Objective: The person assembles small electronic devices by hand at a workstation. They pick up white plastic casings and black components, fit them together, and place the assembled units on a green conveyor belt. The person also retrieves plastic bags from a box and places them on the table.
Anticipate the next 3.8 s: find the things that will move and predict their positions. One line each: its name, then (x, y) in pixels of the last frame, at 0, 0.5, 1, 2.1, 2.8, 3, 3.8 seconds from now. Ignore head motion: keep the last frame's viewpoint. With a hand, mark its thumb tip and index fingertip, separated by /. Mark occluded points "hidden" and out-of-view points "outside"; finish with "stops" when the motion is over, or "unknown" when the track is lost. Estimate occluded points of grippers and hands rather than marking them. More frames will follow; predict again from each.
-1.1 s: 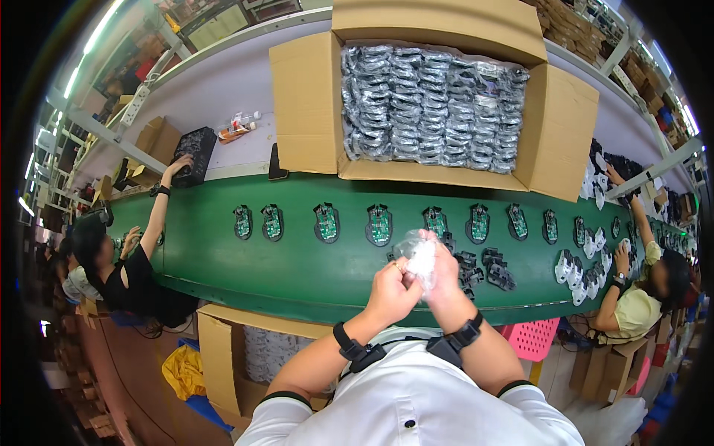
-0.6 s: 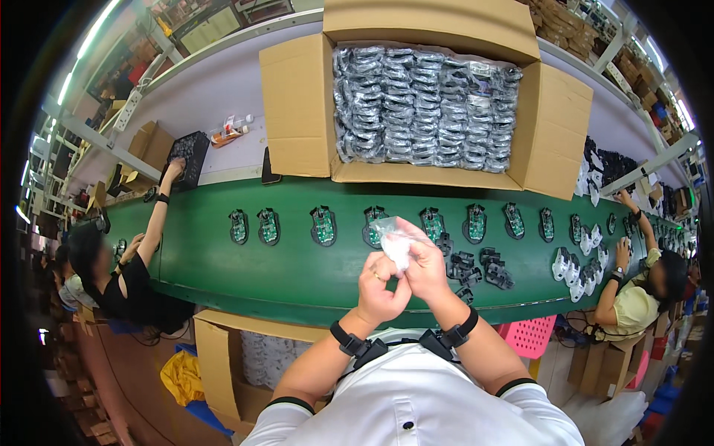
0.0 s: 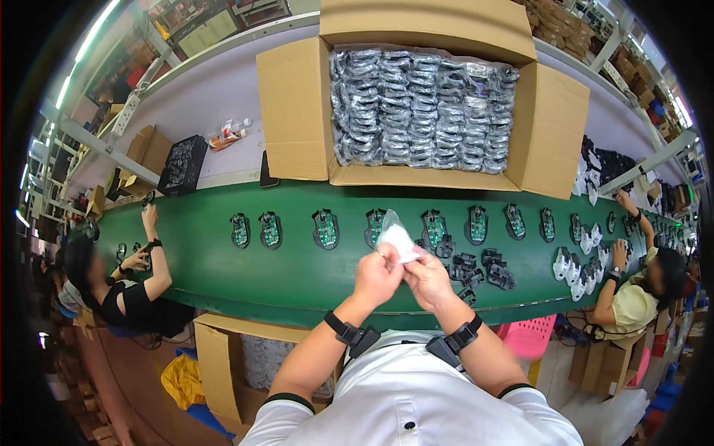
crumpled clear plastic bag: (395, 239) (389, 253) (349, 156) (376, 145) stops
bunch of white plastic casings: hidden hidden hidden (334, 361) (332, 361) (329, 363) (288, 384)
left hand: (402, 266)/(396, 265) (393, 273)/(383, 275) (341, 346)/(332, 343) (311, 366)/(303, 379) (316, 364)/(316, 369) (320, 368)/(323, 370) (286, 403)/(286, 392)
right hand: (405, 262)/(397, 242) (410, 261)/(410, 237) (370, 188)/(363, 151) (322, 341)/(317, 316) (323, 347)/(329, 333) (315, 344)/(319, 344) (282, 383)/(277, 360)

